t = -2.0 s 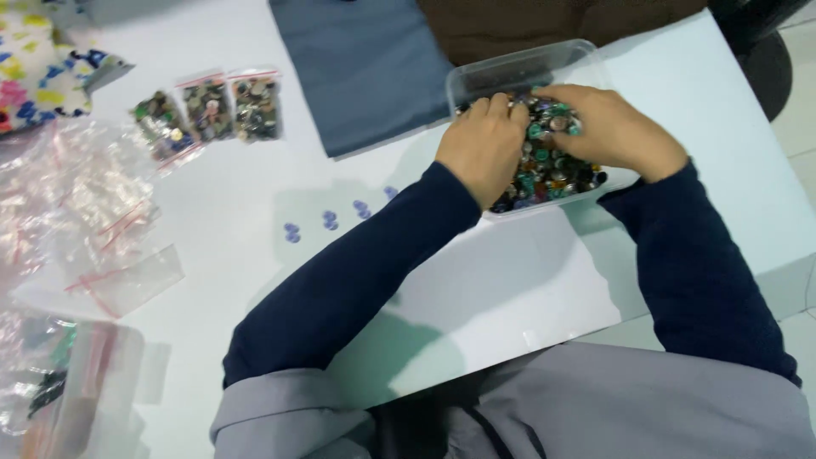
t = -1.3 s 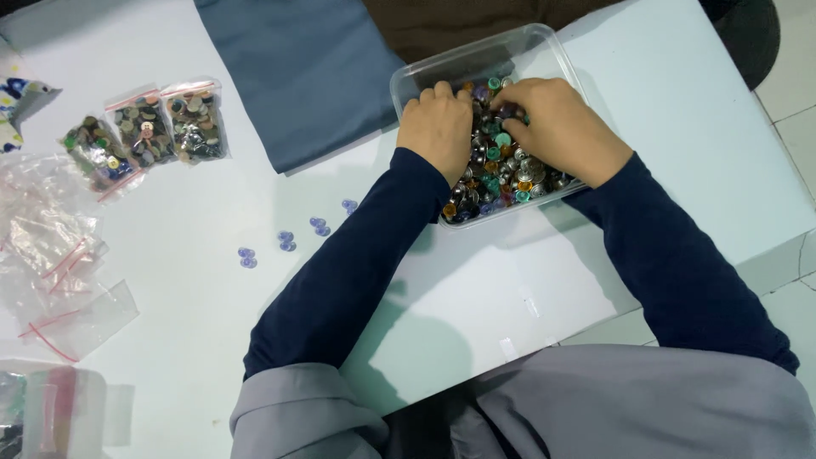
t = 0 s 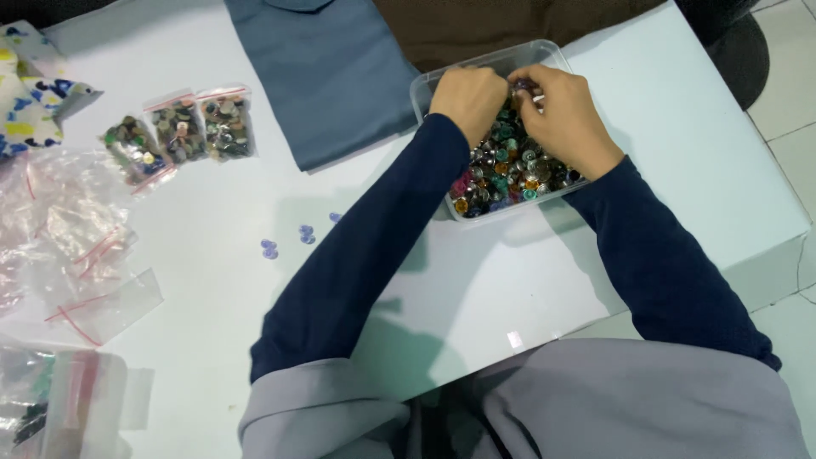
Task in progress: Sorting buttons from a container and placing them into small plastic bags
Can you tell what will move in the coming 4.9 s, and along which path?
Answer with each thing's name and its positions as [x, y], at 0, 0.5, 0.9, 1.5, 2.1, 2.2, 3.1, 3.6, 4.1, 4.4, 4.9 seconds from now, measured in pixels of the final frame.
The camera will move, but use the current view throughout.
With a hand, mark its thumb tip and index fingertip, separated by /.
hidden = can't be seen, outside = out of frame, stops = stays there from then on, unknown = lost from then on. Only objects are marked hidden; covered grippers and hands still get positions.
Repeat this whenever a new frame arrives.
small clear zip bag with red seal: [112, 307] [112, 307] [112, 307] [112, 307] [112, 307] [112, 307] [181, 244] [210, 276] [206, 295] [192, 291] [210, 273]
purple button: hidden hidden [416, 79] [222, 262] [235, 262] [234, 264] hidden hidden [173, 294] [190, 286] [213, 276]
purple button: hidden [522, 83] [505, 88] [259, 247] [234, 259] [231, 261] hidden hidden [177, 286] [193, 279] [215, 269]
left hand: [484, 93]/[488, 105] [480, 101]/[493, 102] [423, 85]/[433, 77] [223, 270]/[216, 257] [240, 273]/[224, 260] [241, 273]/[223, 259] [194, 305]/[200, 296] [149, 277]/[156, 256] [184, 272]/[186, 279] [117, 273]/[191, 249] [122, 256]/[168, 232]
right hand: [522, 92]/[508, 80] [522, 89]/[505, 79] [505, 96]/[492, 93] [267, 252]/[253, 243] [240, 266]/[233, 255] [238, 267]/[230, 254] [139, 247]/[147, 263] [184, 287]/[175, 262] [174, 279]/[161, 266] [169, 280]/[166, 274] [215, 270]/[200, 265]

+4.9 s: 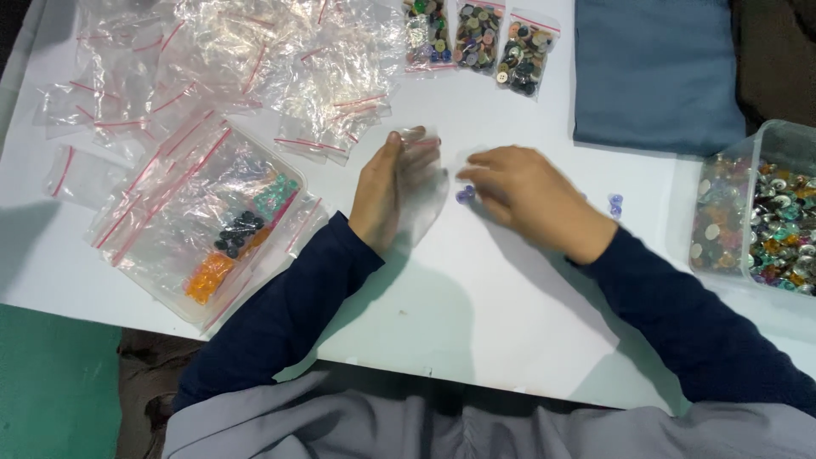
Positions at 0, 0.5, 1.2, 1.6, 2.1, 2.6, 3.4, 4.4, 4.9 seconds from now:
small clear zip bag with red seal: [418, 185] [447, 202] [437, 189] [467, 212] [443, 194] [466, 174] [489, 195] stops
purple button: [463, 196] [506, 142] [448, 207] hidden hidden hidden hidden hidden hidden
purple button: [469, 191] [512, 142] [450, 200] hidden hidden hidden hidden hidden hidden
purple button: [507, 189] [507, 189] [520, 184] [528, 181] [457, 213] hidden hidden hidden hidden
purple button: [507, 206] [507, 206] [507, 206] [507, 206] hidden hidden [568, 165] hidden hidden
pair of purple buttons: [544, 201] [544, 201] [544, 201] [544, 201] [544, 201] [544, 201] [544, 201] [571, 167] hidden
left hand: [397, 132]/[424, 130] [432, 152]/[460, 143] [411, 136]/[442, 135] [454, 163]/[478, 158] [429, 140]/[462, 141] [465, 128]/[500, 136] [491, 163]/[520, 163] [489, 155]/[517, 153] [492, 149]/[520, 155]
right hand: [474, 192]/[460, 180] [505, 152]/[497, 133] [512, 210]/[493, 199] [532, 191]/[520, 177] [508, 242]/[494, 231] [506, 268]/[490, 258] [570, 174]/[566, 156] [567, 179]/[566, 162] [552, 161]/[548, 124]

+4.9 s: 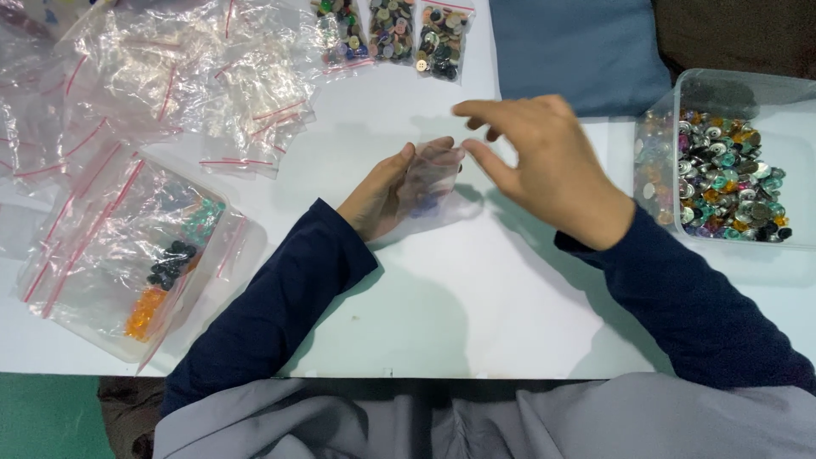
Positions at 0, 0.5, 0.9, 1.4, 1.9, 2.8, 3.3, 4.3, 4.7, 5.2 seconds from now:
small clear zip bag with red seal: [433, 184] [420, 175] [452, 203] [440, 192] [446, 198] [432, 181] [462, 141] [470, 150] [467, 160] [478, 155]
left hand: [412, 140]/[452, 141] [384, 124]/[432, 121] [431, 163]/[468, 164] [416, 148]/[455, 149] [425, 155]/[465, 158] [395, 141]/[443, 130] [454, 189]/[447, 155] [451, 193]/[440, 178] [451, 200]/[446, 191] [450, 197]/[450, 177]
right hand: [467, 144]/[454, 107] [520, 202]/[506, 190] [496, 166]/[483, 153] [533, 148]/[524, 128] [516, 172]/[511, 158] [454, 201]/[460, 130] [466, 167]/[466, 163] [469, 176]/[464, 168] [454, 196]/[451, 188] [463, 188]/[465, 161]

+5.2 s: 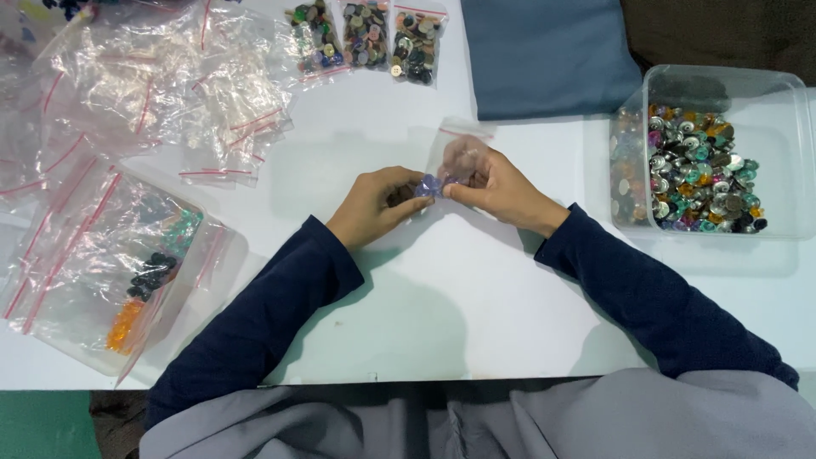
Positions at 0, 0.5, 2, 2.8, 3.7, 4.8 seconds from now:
small clear zip bag with red seal: [453, 158] [443, 152] [423, 151] [420, 155] [419, 158] [429, 164]
left hand: [427, 200]/[427, 181] [420, 190]/[420, 185] [421, 190]/[421, 170] [431, 193]/[427, 182] [429, 195]/[421, 187] [429, 183]/[425, 177]
right hand: [440, 191]/[440, 165] [434, 200]/[432, 160] [439, 170]/[436, 166] [445, 180]/[441, 181] [437, 188]/[433, 188] [439, 190]/[432, 183]

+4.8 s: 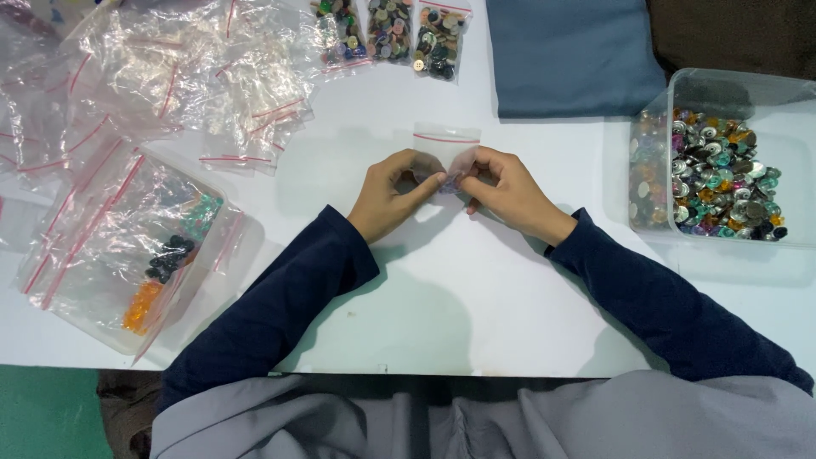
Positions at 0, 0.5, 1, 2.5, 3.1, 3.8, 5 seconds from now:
small clear zip bag with red seal: [446, 159] [448, 152] [453, 151] [453, 142] [450, 146] [449, 142] [449, 190]
left hand: [446, 179]/[442, 172] [448, 195]/[442, 158] [450, 192]/[441, 161] [448, 190]/[437, 180] [449, 190]/[442, 189] [441, 164]/[437, 169] [442, 178]/[449, 169]
right hand: [455, 186]/[449, 179] [454, 168]/[455, 170] [454, 175]/[452, 174] [447, 173]/[446, 168] [451, 174]/[445, 170] [447, 177]/[443, 161] [456, 212]/[456, 192]

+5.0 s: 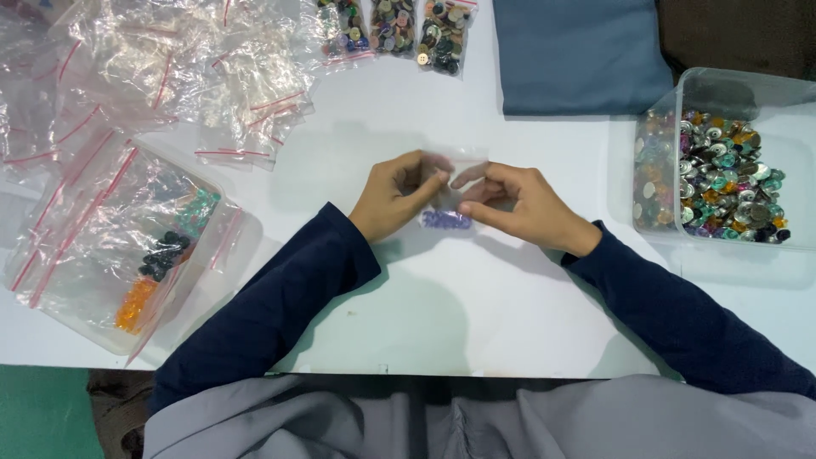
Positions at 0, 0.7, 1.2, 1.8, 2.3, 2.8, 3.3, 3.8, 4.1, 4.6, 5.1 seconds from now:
small clear zip bag with red seal: [451, 189] [458, 205] [439, 194] [204, 196] [151, 206] [165, 199] stops
left hand: [444, 176]/[452, 167] [443, 169]/[456, 183] [425, 164]/[443, 177] [203, 252]/[141, 230] [169, 217]/[151, 226] [179, 208]/[161, 231] [286, 246]/[250, 243] [645, 175]/[659, 163] [698, 230]/[747, 131] [637, 211]/[683, 129] [645, 190]/[677, 136]
right hand: [458, 211]/[458, 191] [483, 171]/[479, 197] [461, 167]/[444, 180] [239, 225]/[222, 173] [178, 196]/[166, 195] [198, 181]/[181, 190] [262, 208]/[261, 190] [702, 179]/[689, 123] [691, 223]/[705, 148] [683, 220]/[683, 148] [719, 198]/[702, 144]

